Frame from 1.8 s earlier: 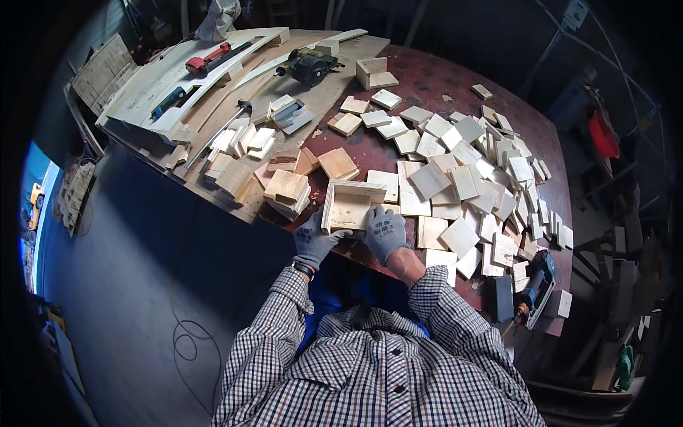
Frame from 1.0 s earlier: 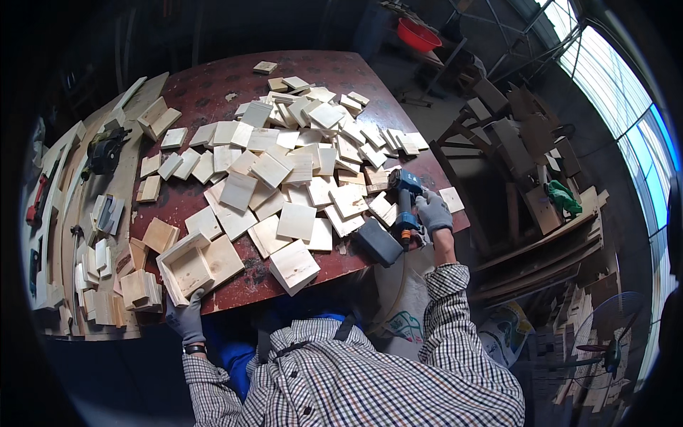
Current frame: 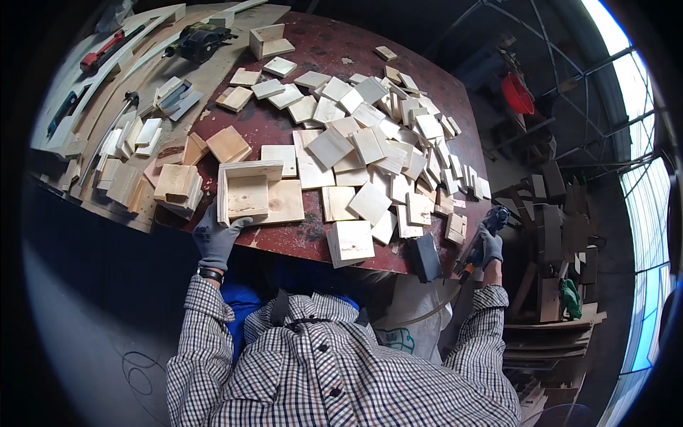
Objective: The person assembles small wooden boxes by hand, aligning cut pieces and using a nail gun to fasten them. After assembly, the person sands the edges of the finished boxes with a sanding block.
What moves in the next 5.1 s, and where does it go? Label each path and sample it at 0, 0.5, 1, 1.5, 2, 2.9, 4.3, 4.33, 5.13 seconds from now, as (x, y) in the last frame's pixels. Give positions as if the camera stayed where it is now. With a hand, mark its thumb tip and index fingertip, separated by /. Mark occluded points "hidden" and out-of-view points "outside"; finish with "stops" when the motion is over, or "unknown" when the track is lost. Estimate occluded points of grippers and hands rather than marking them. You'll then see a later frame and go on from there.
blue pneumatic nail gun: (486, 237) (495, 206) (278, 150) (278, 166) (279, 166) (257, 186) (446, 287) (445, 289) (442, 292)
block of stacked plywood squares: (246, 197) (243, 200) (248, 195) (247, 195) (246, 194) (242, 200) (263, 202) stops
plywood square with dark marks: (353, 240) (353, 240) (353, 240) (353, 240) (353, 240) (353, 240) (347, 239) (348, 240) (341, 257)
left hand: (250, 218)/(227, 198) (246, 220)/(222, 199) (253, 219)/(224, 194) (254, 220)/(223, 195) (254, 222)/(223, 196) (253, 219)/(225, 193) (339, 268)/(353, 216) (336, 268)/(353, 218) (322, 273)/(355, 241)
right hand: (481, 225)/(481, 231) (495, 228)/(484, 205) (290, 170)/(291, 162) (287, 180)/(291, 175) (288, 185)/(289, 179) (264, 204)/(267, 198) (429, 294)/(436, 285) (428, 296)/(435, 287) (425, 300)/(433, 291)

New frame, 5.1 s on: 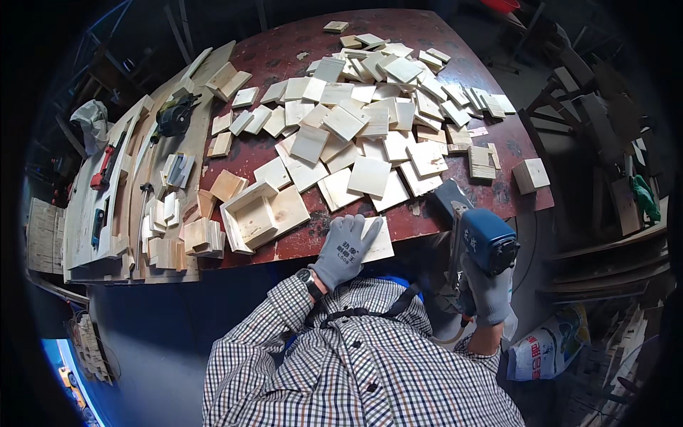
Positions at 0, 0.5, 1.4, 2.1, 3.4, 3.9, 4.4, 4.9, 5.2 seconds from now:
blue pneumatic nail gun: (483, 246) (486, 249) (484, 249) (478, 244) (472, 258) (475, 257) (461, 214) (288, 182) (266, 183)
block of stacked plywood squares: (255, 220) (255, 220) (255, 220) (255, 220) (255, 220) (255, 220) (246, 226) stops
plywood square with dark marks: (371, 239) (361, 238) (252, 217) (221, 228) (342, 235) stops
left hand: (360, 261)/(377, 218) (351, 259)/(362, 215) (260, 238)/(243, 197) (243, 252)/(224, 213) (263, 237)/(266, 216) (264, 235)/(244, 200) (270, 236)/(230, 221) (271, 233)/(238, 221) (272, 231)/(237, 222)
right hand: (467, 260)/(475, 246) (467, 263)/(477, 251) (464, 264)/(472, 251) (462, 261)/(468, 251) (451, 271)/(461, 262) (455, 270)/(465, 258) (447, 243)/(451, 235) (287, 207)/(300, 200) (268, 202)/(279, 199)

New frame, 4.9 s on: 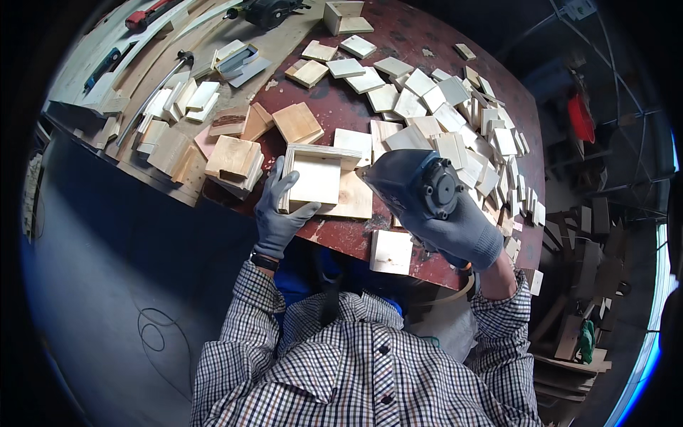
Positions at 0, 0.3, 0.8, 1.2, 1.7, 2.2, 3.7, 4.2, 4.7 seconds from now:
blue pneumatic nail gun: (414, 192) (372, 166) (370, 163) (368, 162) (340, 175) (334, 180) (478, 303) (477, 303) (471, 291)
block of stacked plywood squares: (315, 187) (317, 188) (317, 189) (318, 190) (308, 192) stops
plywood square with dark marks: (392, 252) (392, 252) (392, 252) (392, 252) (392, 252) (392, 252) (310, 172) (307, 174) (318, 168)
pale plywood square: (315, 179) (316, 181) (315, 183) (316, 183) (304, 185) (298, 183) hidden hidden hidden
left hand: (319, 205)/(294, 172) (322, 204)/(295, 174) (324, 205)/(296, 175) (322, 205)/(294, 172) (322, 201)/(294, 170) (320, 201)/(289, 170) (301, 198)/(316, 153) (311, 202)/(290, 155) (336, 180)/(302, 135)
right hand: (406, 219)/(406, 212) (367, 188)/(370, 188) (366, 188)/(366, 180) (362, 185)/(364, 182) (335, 201)/(330, 189) (338, 211)/(346, 212) (461, 317)/(468, 302) (458, 316)/(464, 303) (454, 305)/(458, 296)

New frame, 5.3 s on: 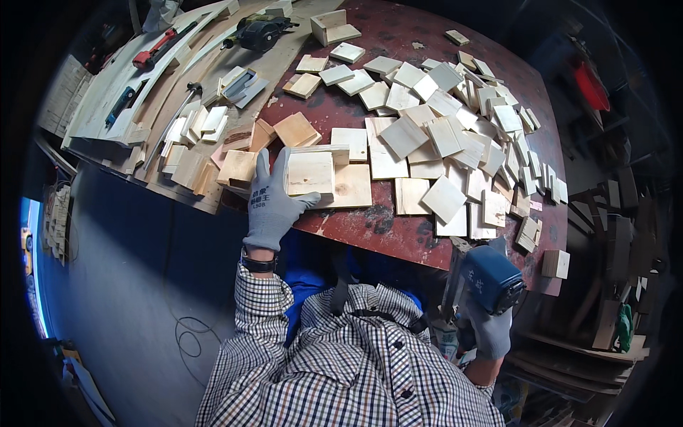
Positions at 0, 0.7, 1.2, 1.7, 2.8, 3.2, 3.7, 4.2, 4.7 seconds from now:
blue pneumatic nail gun: (486, 282) (484, 277) (456, 249) (359, 156) (345, 157) (327, 170) (314, 180) (441, 203) (546, 248)
block of stacked plywood squares: (312, 190) (313, 191) (314, 188) (314, 187) (306, 184) (298, 183) (294, 187) (312, 181) (312, 181)
plywood square with dark marks: (309, 173) (308, 175) (307, 174) (304, 175) (299, 174) (292, 173) (290, 172) (311, 175) (311, 175)
left hand: (315, 197)/(286, 148) (312, 198)/(299, 168) (315, 196)/(299, 168) (317, 195)/(302, 170) (320, 191)/(288, 168) (315, 191)/(284, 168) (314, 199)/(284, 175) (291, 195)/(271, 174) (257, 242)/(248, 222)
right hand: (468, 297)/(474, 286) (465, 296)/(471, 284) (439, 273)/(446, 248) (355, 181)/(362, 183) (342, 185)/(345, 175) (328, 195)/(333, 192) (322, 207)/(335, 209) (429, 229)/(431, 207) (536, 260)/(552, 260)

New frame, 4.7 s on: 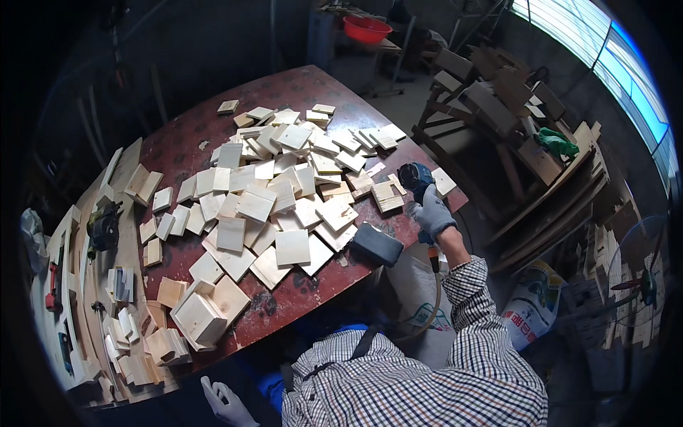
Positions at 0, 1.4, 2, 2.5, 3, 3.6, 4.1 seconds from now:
blue pneumatic nail gun: (418, 190) (372, 190) (377, 197) stops
block of stacked plywood squares: (200, 319) (204, 313) (206, 312) (206, 312) (207, 317) (243, 335) (281, 317)
left hand: (220, 380)/(203, 371) (230, 318)/(195, 305) (214, 328)/(190, 310) (217, 340)/(188, 325) (220, 340)/(196, 320) (210, 357)/(226, 328) (287, 342)/(254, 303)
right hand: (420, 206)/(436, 191) (374, 208)/(375, 184) (251, 327)/(243, 298) (229, 314)/(213, 282) (226, 342)/(217, 286) (270, 337)/(247, 316) (294, 337)/(283, 294)

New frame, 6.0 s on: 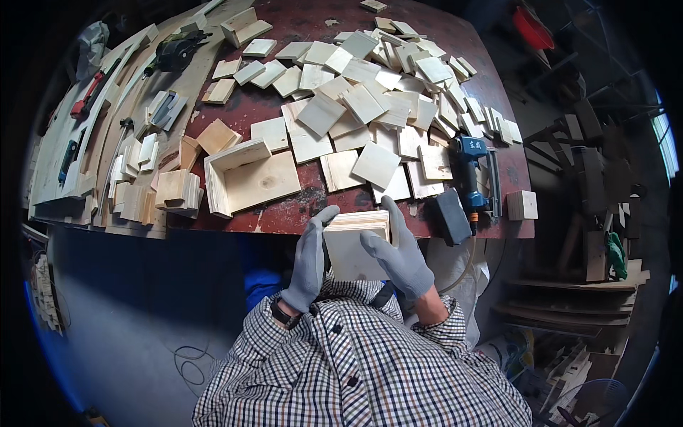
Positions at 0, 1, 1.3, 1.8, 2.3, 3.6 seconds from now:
block of stacked plywood squares: (356, 244) (384, 223) (345, 246) (351, 274) (359, 263) (346, 232)
left hand: (304, 221)/(325, 206) (332, 244)/(329, 194) (323, 285)/(328, 191) (352, 330)/(332, 219) (367, 306)/(334, 208) (303, 230)/(324, 200)
right hand: (361, 234)/(390, 202) (369, 248)/(429, 179) (343, 329)/(399, 190) (476, 254)/(416, 170) (427, 233)/(367, 199) (345, 239)/(374, 193)

